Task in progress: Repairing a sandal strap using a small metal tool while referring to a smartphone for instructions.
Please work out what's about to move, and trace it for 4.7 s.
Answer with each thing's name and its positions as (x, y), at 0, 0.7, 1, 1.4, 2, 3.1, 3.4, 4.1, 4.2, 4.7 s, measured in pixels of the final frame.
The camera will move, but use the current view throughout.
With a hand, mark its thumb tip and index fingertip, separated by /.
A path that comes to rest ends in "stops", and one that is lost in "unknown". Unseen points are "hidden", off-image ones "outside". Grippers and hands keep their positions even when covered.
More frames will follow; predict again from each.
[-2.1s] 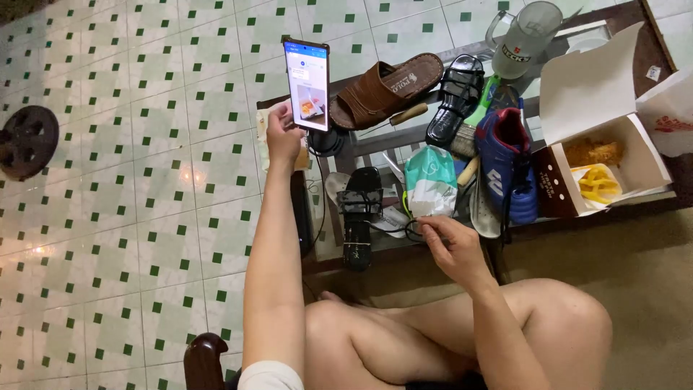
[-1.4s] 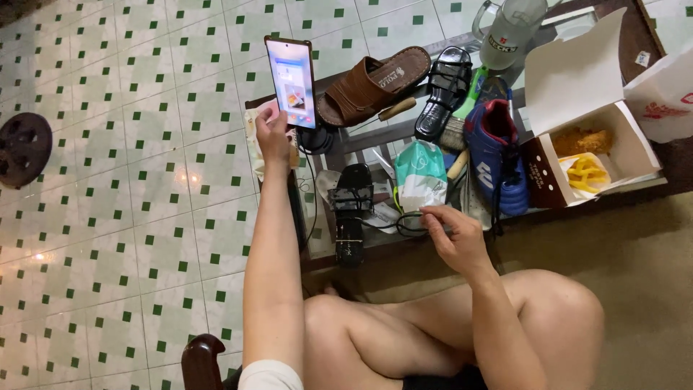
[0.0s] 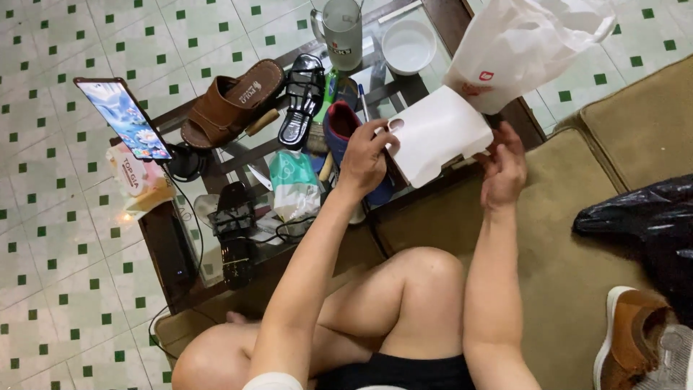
white takeaway food box: (439, 135) (432, 137) (435, 137) (448, 142) (571, 205) hidden hidden hidden hidden hidden
black strappy sandal with rubber bands: (235, 231) (235, 231) (235, 231) (235, 231) (235, 231) (235, 231) (229, 219) (125, 242) (126, 243) (92, 256)
green and white plastic packet: (295, 185) (295, 185) (295, 185) (295, 185) (295, 185) (295, 185) (284, 165) (267, 178) (257, 170) (369, 119)
left hand: (379, 145)/(397, 148) (414, 178)/(416, 136) (422, 185)/(409, 155) (423, 185)/(422, 143) (540, 259)/(562, 193) (234, 234)/(225, 229) (240, 220)/(228, 219) (159, 240)/(161, 227) (156, 243)/(159, 229) (125, 258)/(138, 238)
right hand: (501, 146)/(502, 123) (468, 145)/(461, 147) (465, 155)/(460, 149) (484, 140)/(479, 142) (604, 217)/(588, 206) (374, 196)/(363, 188) (260, 190)/(256, 182) (283, 173)/(287, 170) (279, 167)/(281, 163) (398, 106)/(396, 103)

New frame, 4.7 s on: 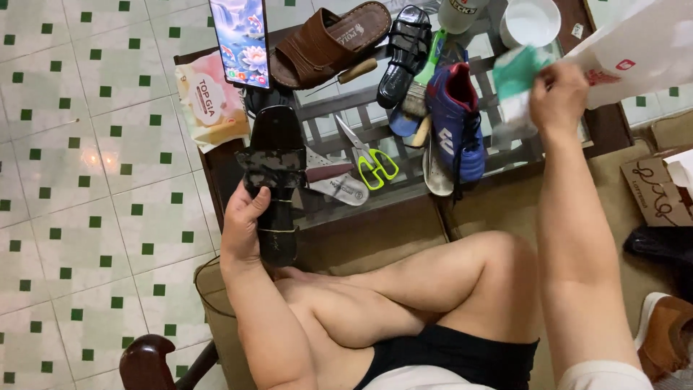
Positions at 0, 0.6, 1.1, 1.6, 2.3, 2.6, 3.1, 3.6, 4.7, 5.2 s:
black strappy sandal with rubber bands: (276, 181) (317, 157) (322, 162) (320, 159) (362, 160) (366, 157) (369, 155) (375, 148) (361, 157) (344, 150)
green and white plastic packet: (518, 87) (513, 106) stops
small thin metal tool: hidden hidden (467, 141) (439, 130) (397, 160) (400, 155) (402, 153) (408, 147) (403, 163) (397, 165)
left hand: (267, 190)/(273, 171) (318, 171)/(308, 158) (327, 165)/(315, 161) (326, 159)/(312, 156) (306, 127)/(278, 116) (279, 58)/(228, 1) (274, 52)/(238, 1) (284, 107)/(256, 93) (366, 172)/(360, 160) (355, 165)/(347, 157)
right hand: (544, 80)/(543, 77) (432, 152)/(448, 154) (467, 150)/(465, 150) (434, 140)/(430, 136) (377, 166)/(382, 177) (383, 163)/(385, 173) (385, 160)/(387, 169) (390, 154)/(390, 163) (390, 159)/(383, 171) (389, 164)/(384, 161)

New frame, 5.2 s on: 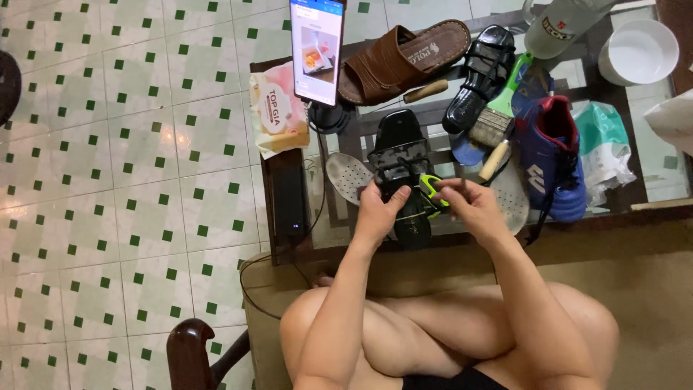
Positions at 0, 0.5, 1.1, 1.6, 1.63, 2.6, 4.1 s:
black strappy sandal with rubber bands: (403, 175) (421, 174) (424, 170) (425, 170) (425, 170) (423, 174) (414, 173)
small thin metal tool: (455, 192) (446, 179) (448, 176) (449, 177) (449, 177) (444, 182) (449, 199)
left hand: (410, 188)/(401, 177) (362, 150)/(333, 132) (347, 135)/(322, 110) (344, 134)/(317, 108) (343, 135)/(316, 108) (399, 190)/(384, 175) (422, 196)/(405, 176)
right hand: (446, 191)/(441, 186) (431, 190)/(428, 191) (433, 187)/(432, 190) (431, 187)/(432, 192) (431, 188)/(432, 192) (430, 192)/(429, 197) (440, 202)/(440, 210)

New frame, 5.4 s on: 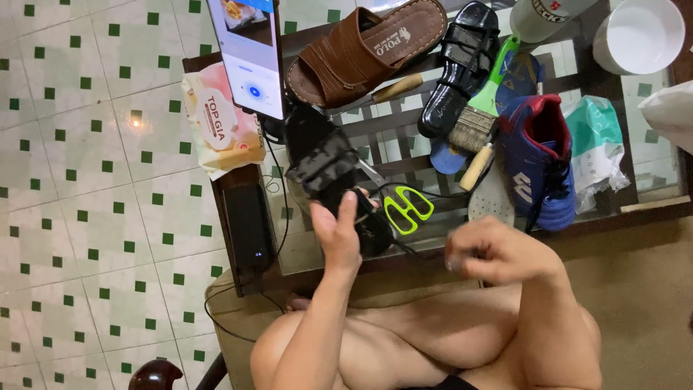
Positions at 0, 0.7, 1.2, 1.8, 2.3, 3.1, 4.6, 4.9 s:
black strappy sandal with rubber bands: (336, 177) (404, 180) (373, 176) (398, 180) (405, 183) (398, 183) (404, 194) (418, 182)
small thin metal tool: (461, 260) (438, 221) (445, 236) (435, 216) (443, 214) (440, 214) (439, 204) (451, 190)
left hand: (391, 206)/(370, 188) (410, 218)/(394, 195) (380, 209)/(367, 178) (403, 216)/(381, 179) (389, 215)/(395, 194) (393, 213)/(386, 182) (389, 219)/(386, 197) (354, 191)/(351, 180)
right hand: (437, 224)/(435, 226) (423, 218)/(427, 224) (438, 243)/(438, 245) (422, 210)/(418, 205) (412, 214)/(430, 193) (421, 213)/(419, 202) (411, 207)/(423, 227) (423, 189)/(429, 201)

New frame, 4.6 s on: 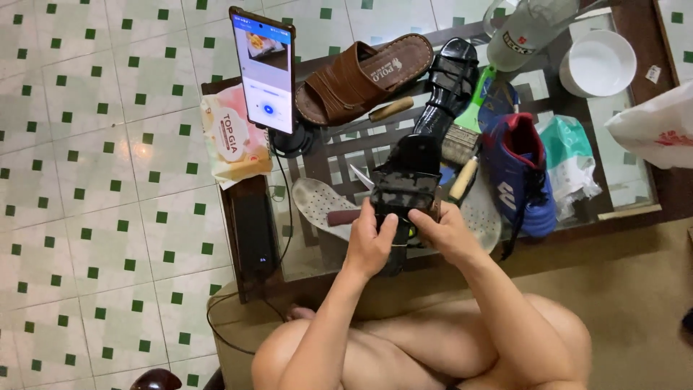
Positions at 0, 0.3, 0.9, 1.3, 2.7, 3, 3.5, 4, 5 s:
black strappy sandal with rubber bands: (406, 197) (418, 188) (427, 182) (428, 184) (401, 194) (392, 193) (411, 199) (399, 189) (405, 199)
small thin metal tool: (437, 206) (447, 194) (454, 184) (459, 183) (453, 218) (446, 227) (452, 210) (444, 214) (444, 220)
left hand: (393, 219)/(390, 201) (362, 193)/(359, 184) (302, 112)/(234, 73) (305, 128)/(247, 111) (390, 217)/(395, 197) (378, 213)/(378, 189) (394, 213)/(401, 193) (373, 203)/(409, 213) (410, 219)/(398, 196)
right hand: (413, 209)/(423, 227) (423, 194)/(428, 205) (435, 191)/(435, 196) (430, 187)/(434, 195) (431, 221)/(427, 228) (431, 232)/(426, 228) (440, 201)/(434, 200) (428, 211)/(429, 190) (426, 216)/(422, 217)

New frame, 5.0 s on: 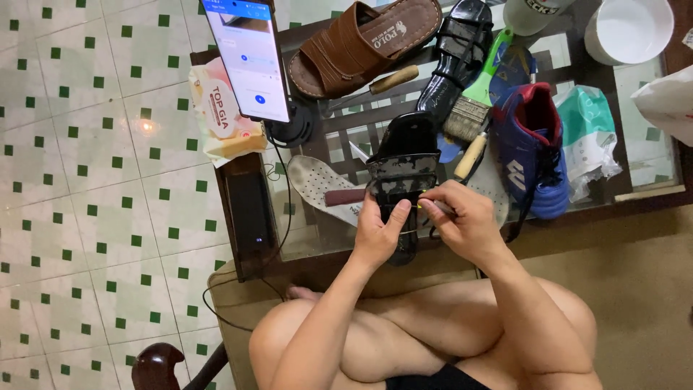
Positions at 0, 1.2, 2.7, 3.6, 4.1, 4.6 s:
black strappy sandal with rubber bands: (404, 184) (387, 178) (393, 181) stops
small thin metal tool: (443, 207) (420, 241) (503, 240) (458, 233) (431, 240) (427, 246)
left hand: (408, 206)/(396, 180) (395, 202)/(375, 167) (407, 217)/(400, 190) (402, 217)/(393, 192) (398, 221)/(388, 193) (402, 218)/(387, 192)
right hand: (424, 203)/(419, 203) (419, 212)/(408, 207) (494, 234)/(461, 199) (437, 240)/(423, 217) (411, 238)/(407, 226) (414, 245)/(411, 239)

